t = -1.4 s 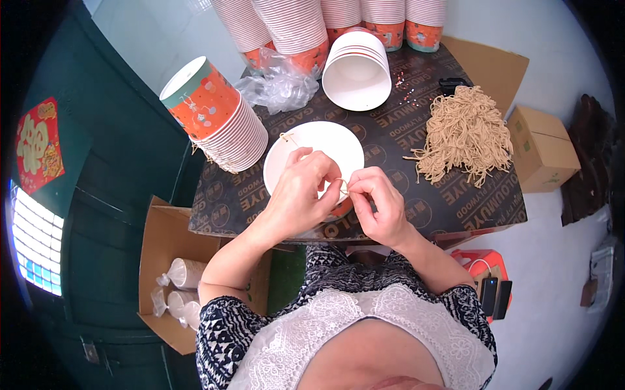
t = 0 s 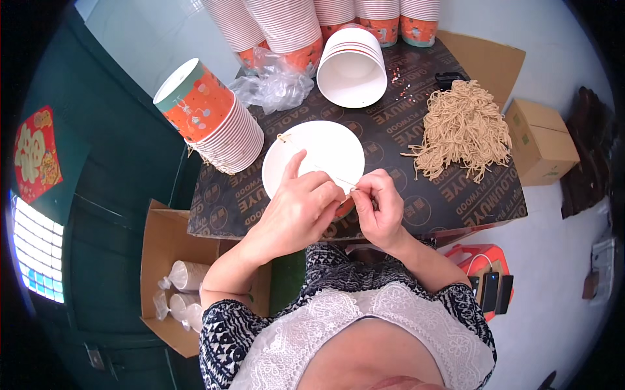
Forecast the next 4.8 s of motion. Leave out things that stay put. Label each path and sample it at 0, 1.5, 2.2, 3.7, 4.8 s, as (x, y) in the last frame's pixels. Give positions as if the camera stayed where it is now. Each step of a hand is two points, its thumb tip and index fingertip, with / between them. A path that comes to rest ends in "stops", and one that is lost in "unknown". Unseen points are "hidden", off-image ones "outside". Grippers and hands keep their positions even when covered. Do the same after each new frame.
orange paper bucket: (314, 168) (310, 171) (306, 171) (154, 175) (171, 98)
piece of tan twine: (347, 184) (341, 181) (349, 165) hidden hidden
left hand: (329, 205)/(335, 202) (341, 197)/(334, 196) (319, 208)/(322, 214) (137, 194)/(114, 201) (235, 75)/(218, 59)
right hand: (351, 191)/(358, 186) (348, 195)/(350, 196) (371, 165)/(376, 169) (357, 192)/(351, 178) (389, 177)/(383, 176)

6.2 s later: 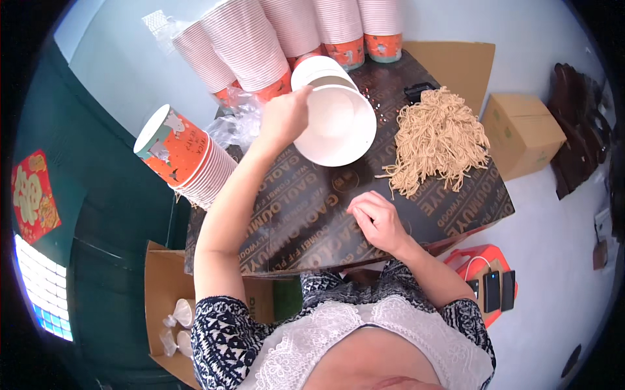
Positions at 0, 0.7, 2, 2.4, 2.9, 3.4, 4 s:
orange paper bucket: (334, 125) (291, 192) stops
piece of tan twine: hidden hidden (334, 224) (366, 204) (375, 214) (382, 221) (384, 208)
left hand: (300, 103)/(307, 91) (250, 164)/(250, 158) (298, 234)/(294, 237) (320, 239)/(322, 252) (333, 241)/(328, 251) (335, 250)/(335, 255) (307, 246)/(306, 245)
right hand: (356, 210)/(353, 212) (399, 158)/(399, 158) (342, 226)/(343, 223) (338, 241)/(337, 239) (338, 250)/(339, 244) (347, 252)/(349, 250) (340, 216)/(346, 221)

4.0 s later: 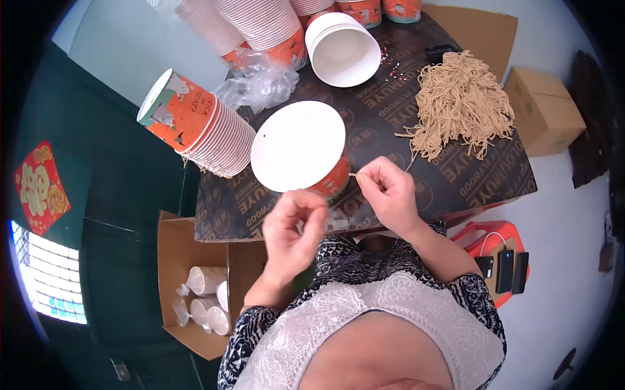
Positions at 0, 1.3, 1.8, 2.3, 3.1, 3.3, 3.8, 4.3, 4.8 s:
piece of tan twine: (405, 171) (400, 170) (344, 163) (346, 172) (333, 134) (341, 145) (346, 151) stops
left hand: (321, 208)/(320, 207) (329, 159)/(335, 153) (322, 153)/(319, 159) (332, 159)/(331, 163) (344, 158)/(344, 160) (343, 157)/(340, 159) (344, 155)/(341, 156) (343, 166)/(337, 159) (337, 163)/(336, 151)
right hand: (358, 177)/(363, 183) (343, 162)/(348, 161) (351, 169)/(353, 165) (357, 168)/(355, 160) (336, 135)/(325, 121) (345, 134)/(336, 129) (353, 158)/(357, 154) (357, 157)/(355, 151) (357, 153)/(350, 146)

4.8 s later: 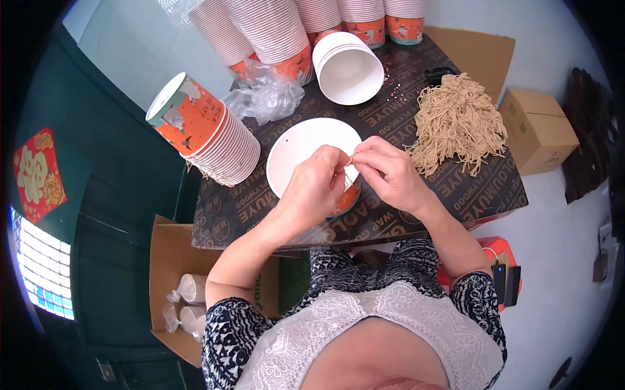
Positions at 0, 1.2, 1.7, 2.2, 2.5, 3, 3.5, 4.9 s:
orange paper bucket: (314, 166) (314, 166) (314, 166) (313, 162) (313, 161) (312, 163) (313, 165) (294, 171)
piece of tan twine: (351, 162) (353, 170) (348, 176) (350, 178) (350, 174) (355, 185) (365, 189) (369, 188)
left hand: (341, 176)/(341, 165) (339, 169)/(337, 174) (333, 166)/(333, 168) (339, 172)/(339, 169) (343, 176)/(338, 173) (346, 183)/(343, 179) (338, 179)/(337, 179) (320, 201)/(311, 198)
right hand: (360, 167)/(354, 160) (364, 182)/(367, 180) (358, 190)/(360, 186) (355, 177)/(354, 177) (354, 175)/(348, 179) (358, 173)/(349, 184) (367, 192)/(367, 184) (380, 196)/(373, 204)

